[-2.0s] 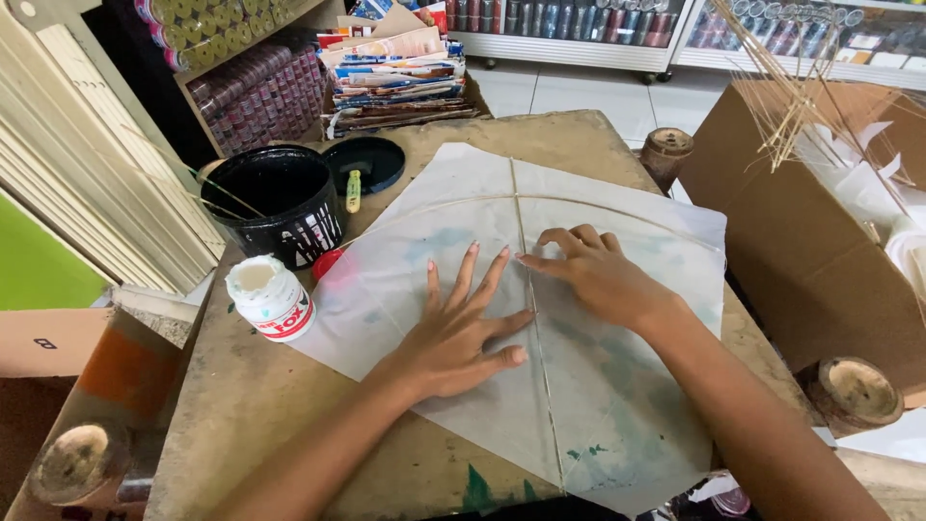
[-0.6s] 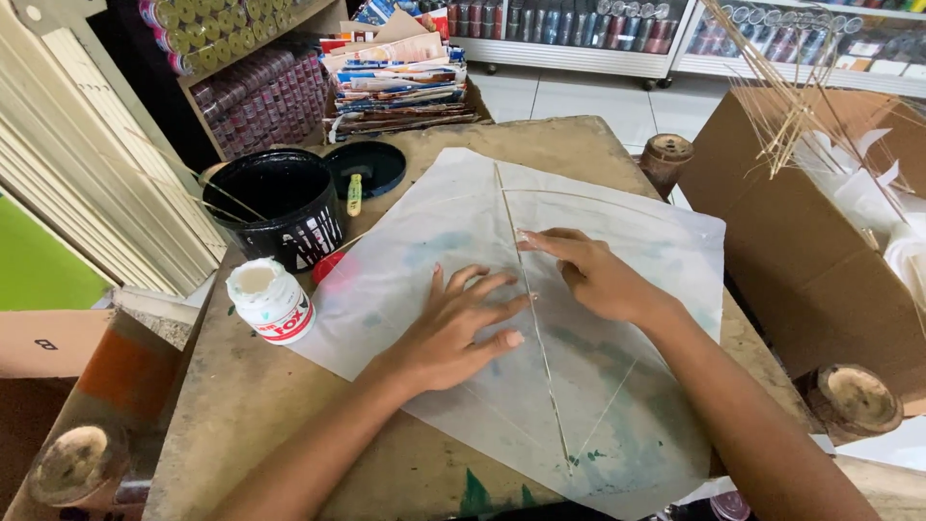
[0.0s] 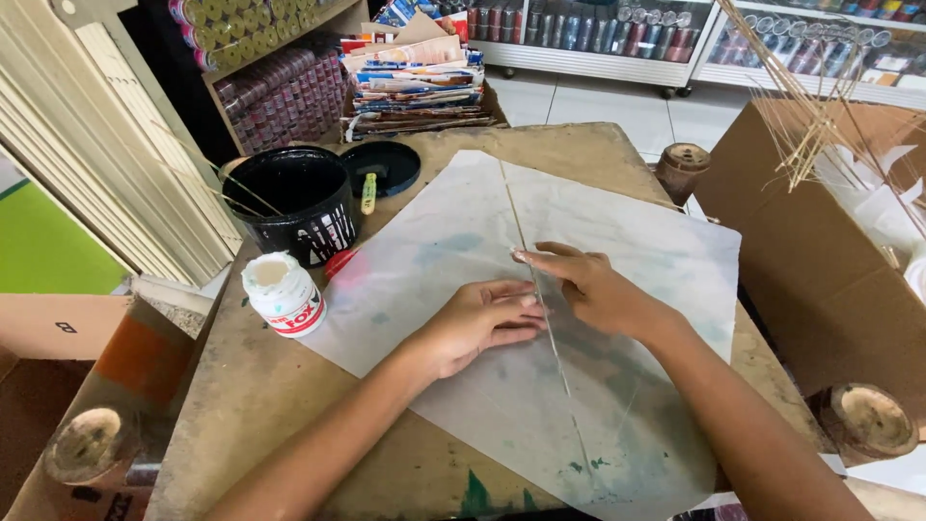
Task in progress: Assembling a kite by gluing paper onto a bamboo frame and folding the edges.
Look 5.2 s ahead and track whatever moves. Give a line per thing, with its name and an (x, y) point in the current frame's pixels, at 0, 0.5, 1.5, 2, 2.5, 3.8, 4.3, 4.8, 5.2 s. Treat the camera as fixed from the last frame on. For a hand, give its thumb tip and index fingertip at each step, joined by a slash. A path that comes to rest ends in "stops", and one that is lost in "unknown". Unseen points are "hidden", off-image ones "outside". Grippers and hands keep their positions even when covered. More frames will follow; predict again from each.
bamboo kite frame: (535, 284) (531, 301) (523, 300) (524, 297) (517, 283) stops
white glue jar with red label: (285, 297) (285, 297) (285, 297) (285, 297) (285, 297) (300, 290) (398, 251) (432, 287) (433, 295)
left hand: (533, 301)/(534, 289) (531, 299)/(538, 294) (526, 288)/(536, 294) (525, 290)/(536, 291) (496, 269)/(479, 245) (304, 332)/(294, 257) (390, 281)/(390, 220) (420, 314)/(438, 262) (420, 319)/(444, 269)
right hand: (568, 281)/(516, 252) (576, 283)/(522, 262) (568, 261)/(521, 251) (559, 238)/(501, 221) (587, 214)/(543, 174) (365, 312)/(328, 277) (456, 288)/(411, 254) (484, 321)/(449, 303) (488, 333)/(449, 303)

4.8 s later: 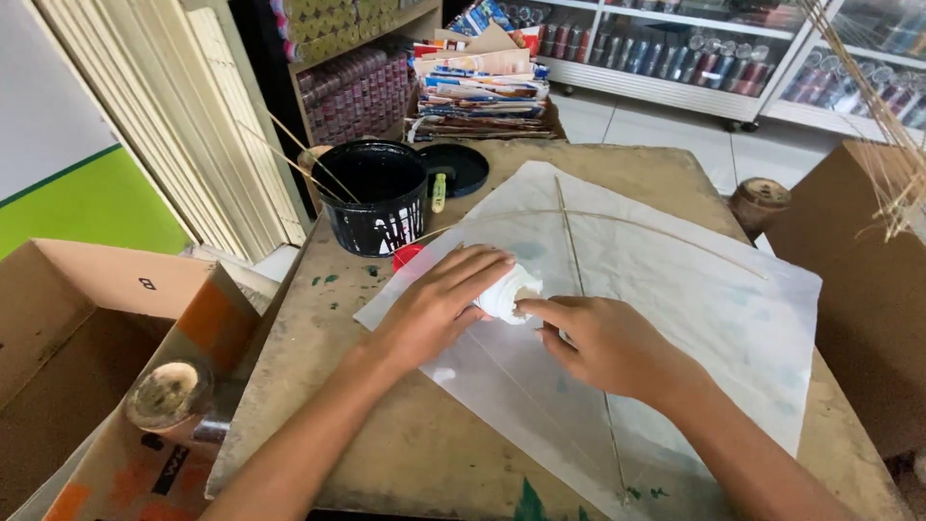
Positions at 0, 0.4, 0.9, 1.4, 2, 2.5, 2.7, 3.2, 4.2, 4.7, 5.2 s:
white glue jar with red label: (501, 289) (499, 298) (501, 294) (498, 289) (454, 262) (325, 285) stops
left hand: (485, 314)/(514, 265) (483, 319)/(518, 273) (487, 317)/(519, 275) (490, 320)/(510, 266) (463, 296)/(442, 232) (367, 313)/(269, 245) (345, 279)/(307, 239) (546, 261)/(564, 242) (564, 265)/(563, 260) (570, 284)/(568, 272) (583, 296)/(592, 292)
right hand: (549, 330)/(515, 308) (553, 342)/(517, 308) (550, 351)/(514, 312) (552, 336)/(519, 299) (512, 309)/(494, 260) (424, 328)/(403, 281) (474, 302)/(465, 253) (618, 281)/(610, 243) (611, 277)/(591, 233) (625, 268)/(608, 227) (636, 289)/(593, 251)

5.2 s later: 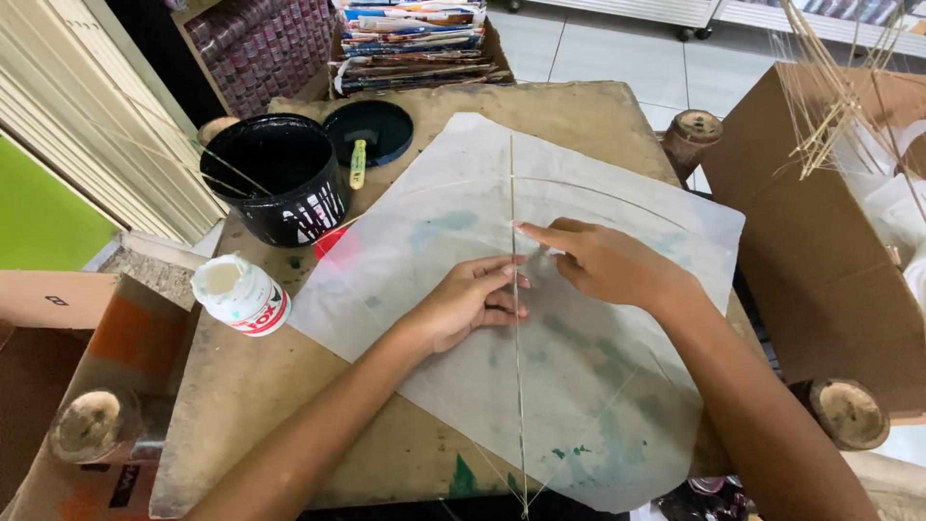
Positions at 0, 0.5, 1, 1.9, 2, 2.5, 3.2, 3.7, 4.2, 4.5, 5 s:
bamboo kite frame: (515, 281) (519, 280) (514, 286) (521, 286) (523, 286) (520, 284) (524, 284) (520, 284) (530, 276) (522, 287) (517, 302)
left hand: (512, 270)/(525, 260) (518, 285)/(531, 268) (514, 278)/(524, 265) (519, 285)/(528, 270) (519, 286)/(528, 270) (519, 287)/(526, 271) (520, 290)/(525, 273) (517, 286)/(522, 273) (525, 284)/(525, 261) (512, 266)/(512, 238) (356, 222)/(362, 203)
right hand: (562, 258)/(519, 222) (573, 242)/(520, 224) (567, 248)/(522, 247) (571, 210)/(535, 204) (575, 211)/(545, 196) (580, 227)/(536, 226) (581, 215)/(543, 199) (584, 257)/(523, 262) (592, 219)/(552, 187) (595, 212)/(564, 178) (427, 223)/(395, 170)

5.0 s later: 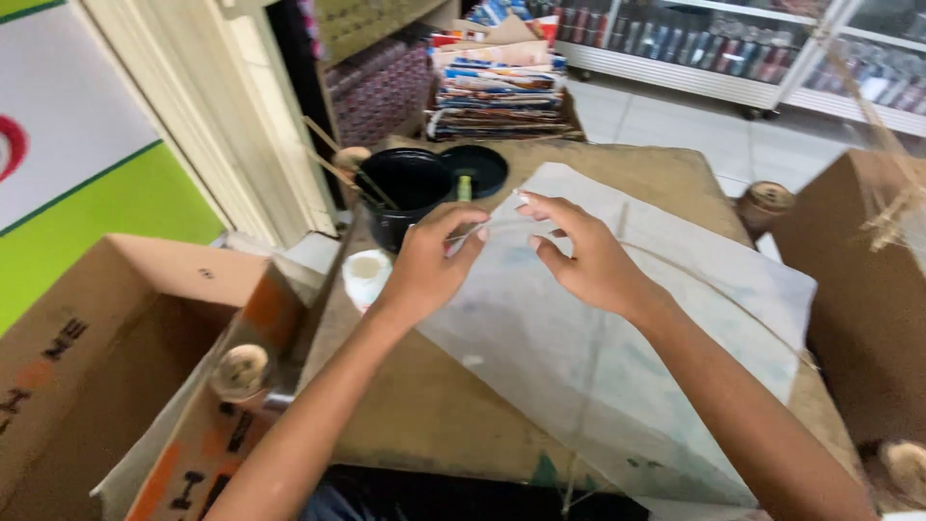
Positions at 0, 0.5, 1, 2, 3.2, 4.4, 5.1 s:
white glue jar with red label: (369, 281) (367, 287) (379, 279) (543, 271) (542, 274) (516, 255) (516, 255)
left hand: (482, 233)/(489, 219) (328, 277)/(346, 243) (382, 306)/(358, 236) (533, 287)/(558, 253) (537, 290)/(553, 254) (587, 277)/(608, 261) (590, 246)/(589, 245)
right hand: (536, 242)/(518, 197) (381, 299)/(368, 267) (403, 302)/(387, 269) (580, 311)/(554, 290) (569, 313)/(557, 287) (633, 259)/(635, 241) (656, 267)/(646, 237)

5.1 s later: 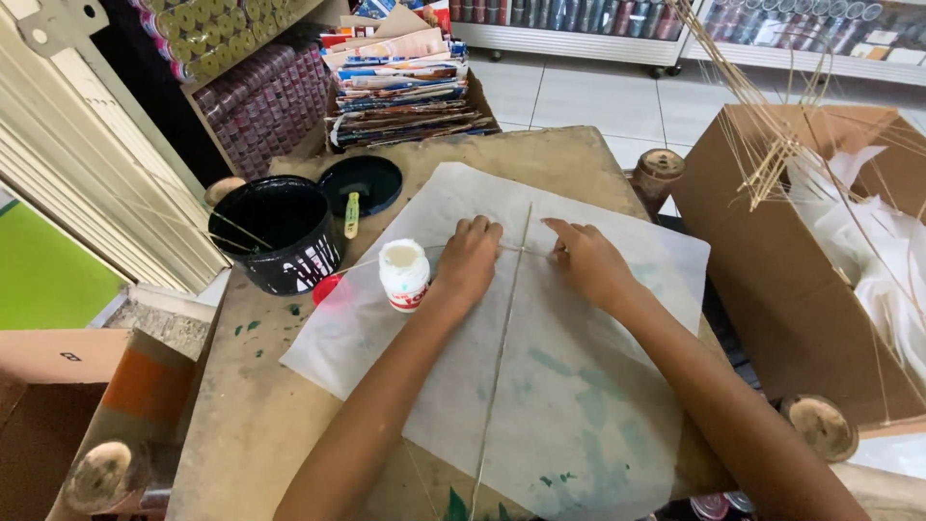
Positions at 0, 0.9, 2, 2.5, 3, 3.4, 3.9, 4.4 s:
bamboo kite frame: (506, 321) (532, 318) (526, 314) (528, 320) (528, 313) stops
right hand: (561, 256)/(547, 226) (571, 244)/(556, 220) (538, 270)/(537, 244) (542, 229)/(542, 211) (545, 218)/(548, 205) (540, 229)/(534, 219) (543, 224)/(535, 231) (559, 193)/(536, 188)

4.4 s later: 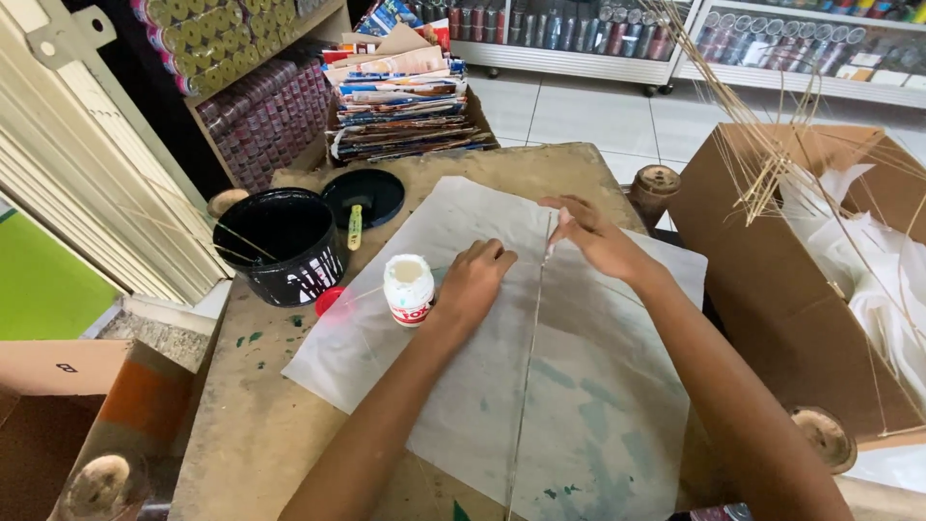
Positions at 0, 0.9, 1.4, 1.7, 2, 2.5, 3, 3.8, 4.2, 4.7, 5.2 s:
bamboo kite frame: (535, 326) (533, 332) (533, 330) (538, 329) (538, 332) (535, 333) (544, 340) (527, 369) (509, 366) stops
white glue jar with red label: (409, 289) (409, 289) (409, 289) (409, 289) (409, 289) (409, 289) (409, 289) (409, 289) (409, 289) (394, 295) (243, 337)
left hand: (495, 261)/(509, 264) (494, 259)/(498, 268) (491, 257)/(498, 265) (496, 255)/(503, 261) (500, 248)/(506, 256) (505, 215)/(512, 220) (420, 268)/(431, 244) (360, 261)/(370, 250) (382, 293)/(388, 244) (389, 322)/(355, 242) (242, 364)/(177, 294)
right hand: (562, 210)/(539, 205) (525, 248)/(530, 233) (538, 267)/(538, 261) (538, 242)/(540, 226) (587, 255)/(577, 218) (616, 255)/(618, 203) (605, 236)/(598, 225) (464, 287)/(441, 251) (449, 313)/(432, 239) (436, 321)/(427, 235) (272, 368)/(273, 270)

